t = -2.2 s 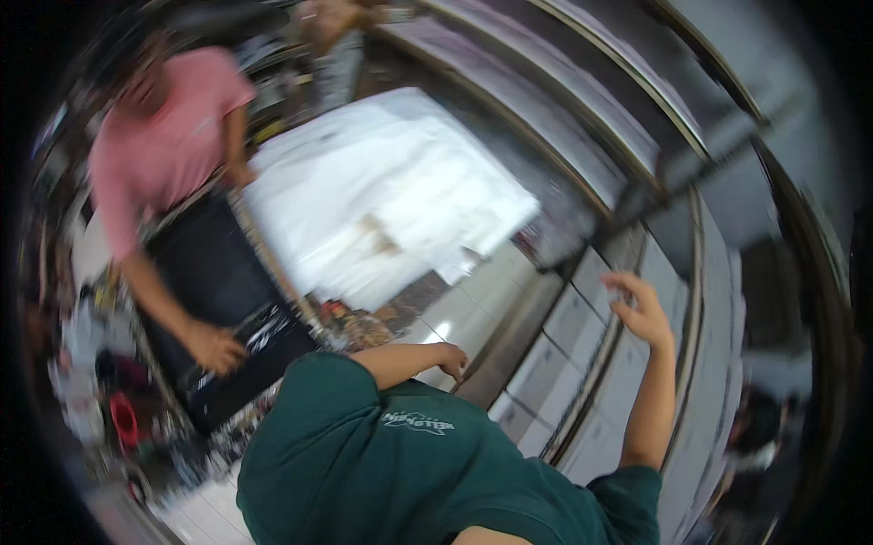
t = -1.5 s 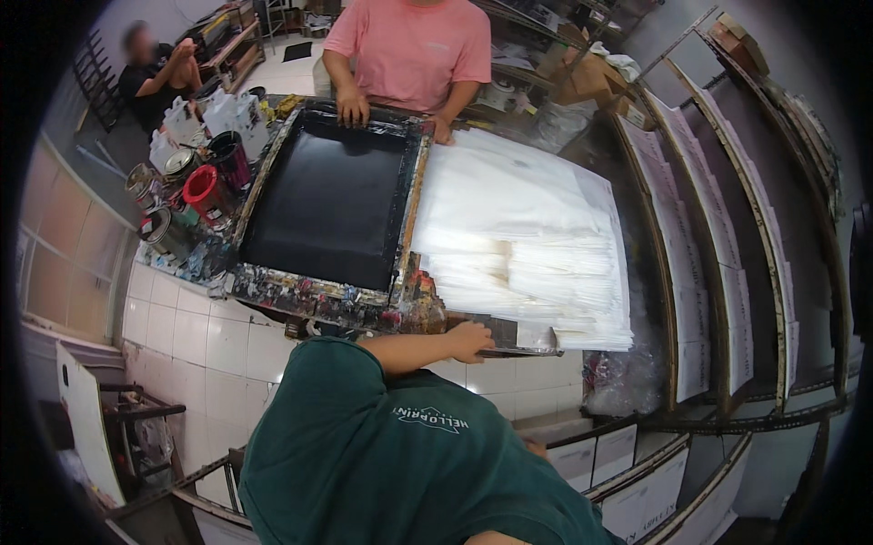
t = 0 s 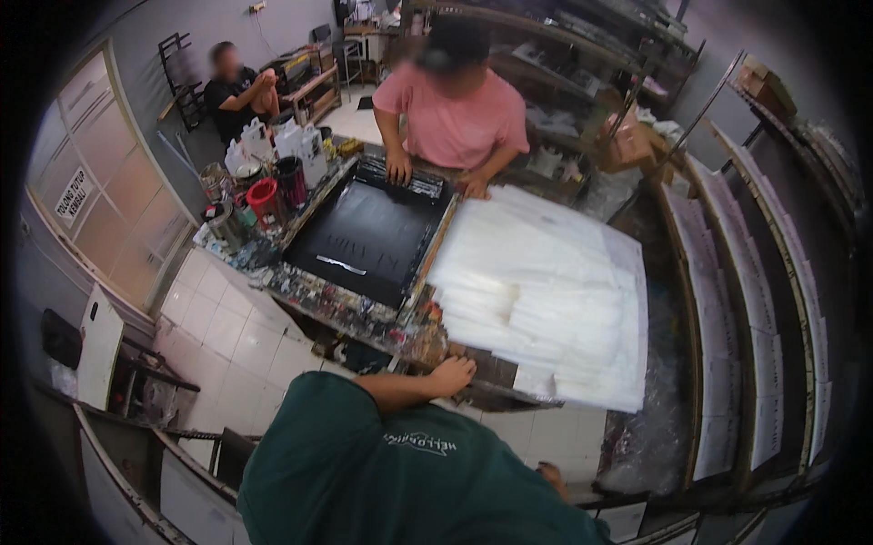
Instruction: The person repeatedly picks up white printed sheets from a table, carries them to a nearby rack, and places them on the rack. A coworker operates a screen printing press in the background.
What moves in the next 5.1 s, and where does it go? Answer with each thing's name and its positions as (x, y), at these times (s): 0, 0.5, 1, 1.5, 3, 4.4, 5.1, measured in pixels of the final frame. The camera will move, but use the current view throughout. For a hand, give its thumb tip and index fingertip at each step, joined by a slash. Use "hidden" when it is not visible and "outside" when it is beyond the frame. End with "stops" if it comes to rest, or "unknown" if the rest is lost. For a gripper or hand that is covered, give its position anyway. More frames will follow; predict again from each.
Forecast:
white KLAMBY printed sheet: hidden hidden hidden hidden (517, 262) (553, 369) (119, 473)
left hand: (462, 382)/(470, 369) (458, 390)/(471, 370) (456, 401)/(471, 375) (452, 405)/(469, 372) (515, 334)/(524, 319) (540, 467)/(548, 463) (162, 295)/(176, 313)
right hand: (539, 470)/(540, 463) (537, 466)/(537, 458) (525, 478)/(525, 471) (497, 497)/(499, 491) (523, 491)/(526, 484) (579, 465)/(587, 456) outside

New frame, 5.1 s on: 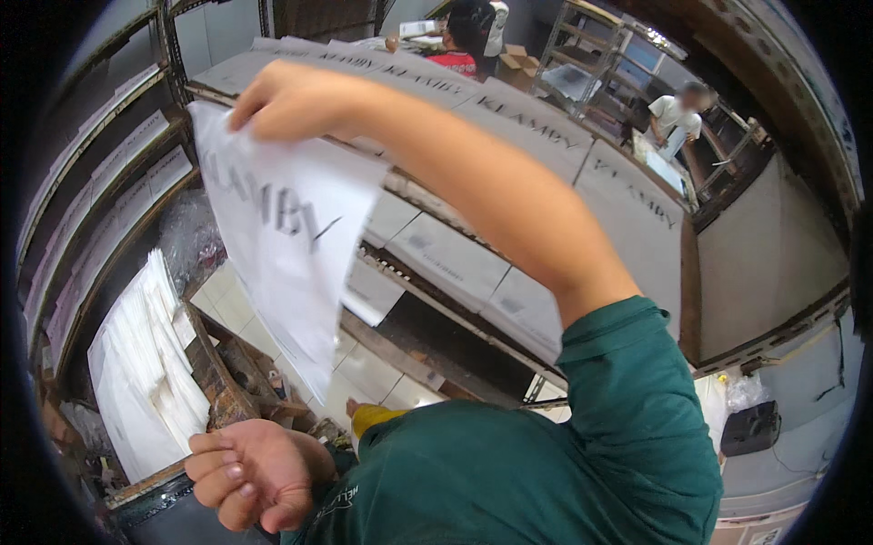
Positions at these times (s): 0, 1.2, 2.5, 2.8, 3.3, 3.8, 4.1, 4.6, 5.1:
white KLAMBY printed sheet: (286, 232) (598, 239) (555, 193) hidden hidden hidden hidden hidden hidden
white KLAMBY printed sheet: hidden hidden hidden hidden hidden hidden (145, 451) (136, 414) (127, 409)
left hand: (271, 521)/(248, 484) (362, 441)/(352, 442) (322, 358)/(309, 348) (279, 338)/(265, 333) (240, 299)/(228, 296) (196, 299)/(188, 308) (169, 300)/(162, 306) (143, 359)/(140, 361) (132, 357)/(127, 356)
right hand: (268, 134)/(238, 133) (649, 173)/(642, 170) (135, 210)/(110, 215) (167, 209)/(144, 208) (317, 266)/(320, 268) (210, 251)/(207, 252) (225, 239)/(223, 242) (230, 239)/(230, 241) (169, 255)/(164, 259)

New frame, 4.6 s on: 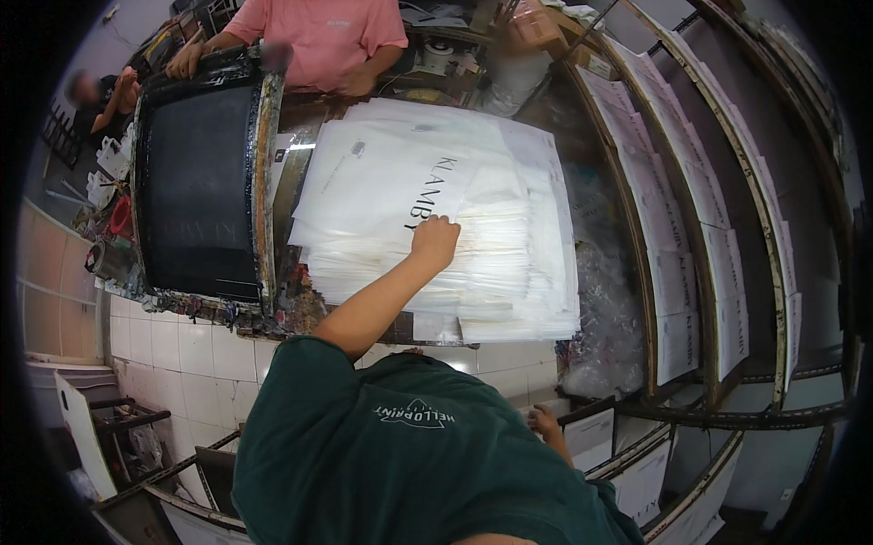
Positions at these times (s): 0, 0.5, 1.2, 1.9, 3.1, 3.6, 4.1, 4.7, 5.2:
white KLAMBY printed sheet: (382, 191) (382, 186) (594, 275) (651, 371) (625, 494) (632, 489) (667, 466) (667, 466) hidden
left hand: (449, 244)/(450, 237) (451, 233)/(459, 223) (566, 392)/(572, 381) (519, 369)/(524, 359) (461, 389)/(458, 379) (463, 391)/(458, 381) (464, 390)/(459, 381) (462, 394)/(458, 382) (492, 373)/(490, 357)
right hand: (533, 415)/(536, 407) (559, 348)/(564, 333) (653, 344)/(659, 325) (635, 392)/(645, 374) outside outside (618, 503)/(623, 505) (643, 477)/(654, 480) (521, 407)/(515, 397)

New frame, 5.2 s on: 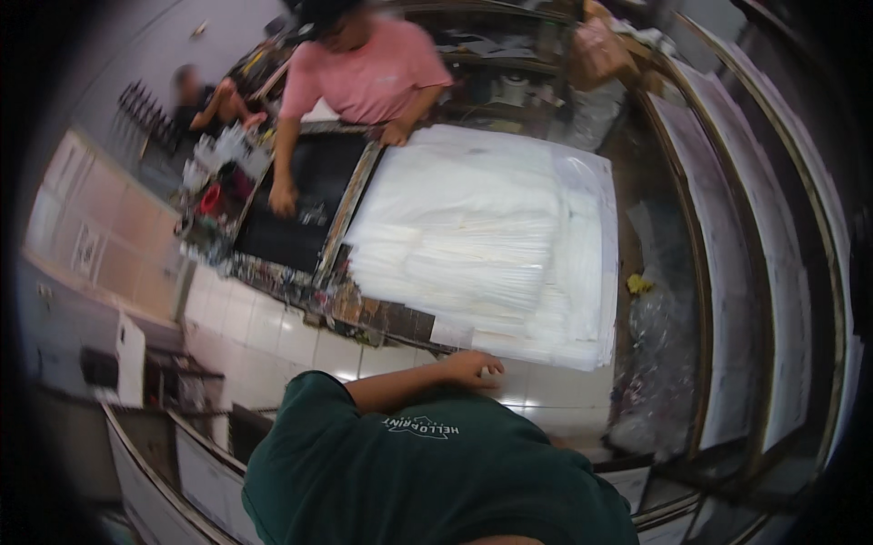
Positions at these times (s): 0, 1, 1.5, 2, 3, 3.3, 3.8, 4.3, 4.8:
white KLAMBY printed sheet: hidden hidden hidden hidden hidden (333, 196) (411, 201) (564, 297) (614, 413)
left hand: (495, 388)/(502, 373) (430, 341)/(421, 337) (431, 341)/(419, 335) (430, 342)/(421, 336) (434, 335)/(429, 329) (399, 263)/(392, 251) (463, 225)/(462, 225) (553, 369)/(567, 361) (485, 413)/(496, 412)
right hand: (549, 444)/(546, 432) (592, 413)/(591, 404) (581, 397)/(581, 384) (586, 420)/(584, 414) (580, 428)/(579, 425) (577, 432)/(578, 421) (574, 431)/(577, 419) (600, 338)/(595, 333) (627, 470)/(635, 466)

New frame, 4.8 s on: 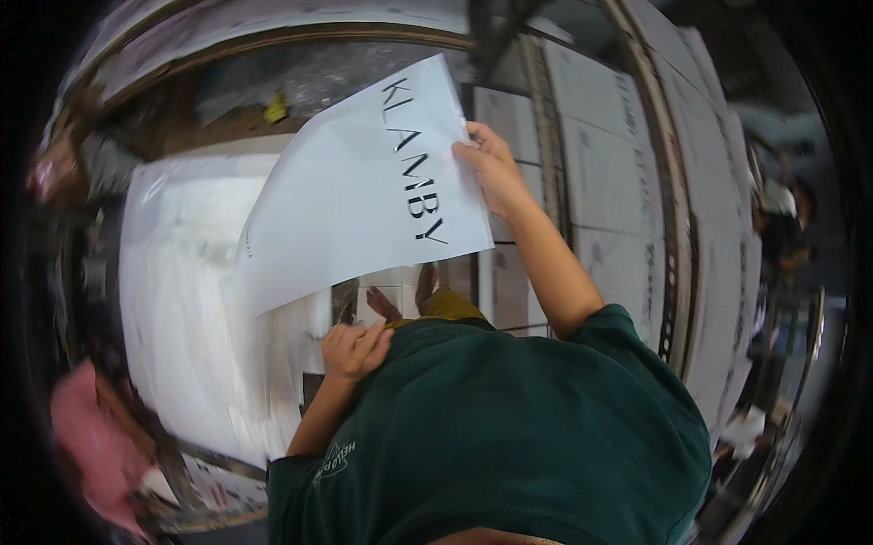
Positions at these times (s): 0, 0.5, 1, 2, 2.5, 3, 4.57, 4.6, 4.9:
white KLAMBY printed sheet: (368, 184) (473, 210) (491, 219) (604, 205) (603, 207) (601, 184) stops
left hand: (386, 332)/(381, 324) (371, 350)/(367, 339) (368, 349)/(366, 340) (366, 345)/(358, 342) (370, 337)/(359, 335) (367, 350)/(360, 346) (336, 390)/(333, 386) stops
right hand: (457, 147)/(454, 135) (555, 228)/(551, 220) (507, 238)/(502, 222) (672, 210)/(676, 197) (669, 208)/(672, 197) (628, 201)/(632, 194) (482, 288)/(482, 278) (480, 291)/(479, 279) (472, 302)/(467, 291)

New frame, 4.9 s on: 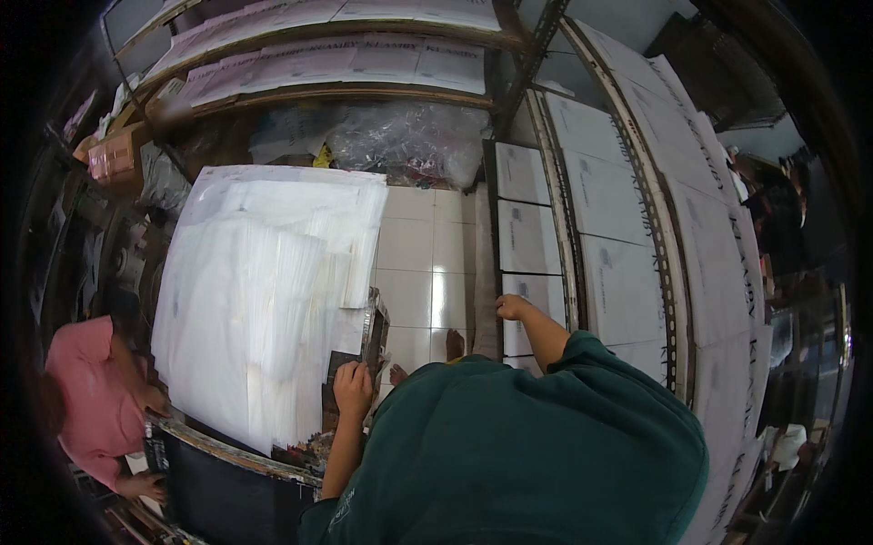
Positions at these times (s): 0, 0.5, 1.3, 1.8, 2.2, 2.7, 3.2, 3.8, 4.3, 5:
white KLAMBY printed sheet: hidden hidden hidden hidden hidden (212, 456) (219, 394) (285, 342) (433, 291) (618, 299)
left hand: (367, 372)/(364, 365) (380, 388)/(367, 368) (369, 378)/(363, 366) (370, 381)/(362, 368) (373, 381)/(365, 368) (296, 390)/(272, 394) (255, 366)/(255, 363) (391, 341)/(376, 326) (366, 387)/(351, 380) (353, 395)/(340, 387)
right hand: (501, 313)/(496, 306) (494, 299)/(489, 296) (452, 250)/(449, 251) (470, 255)/(464, 253) (473, 261)/(469, 259) (482, 262)/(475, 259) (485, 266)/(481, 264) (353, 275)/(347, 255) (519, 268)/(509, 240) (683, 305)/(682, 292)

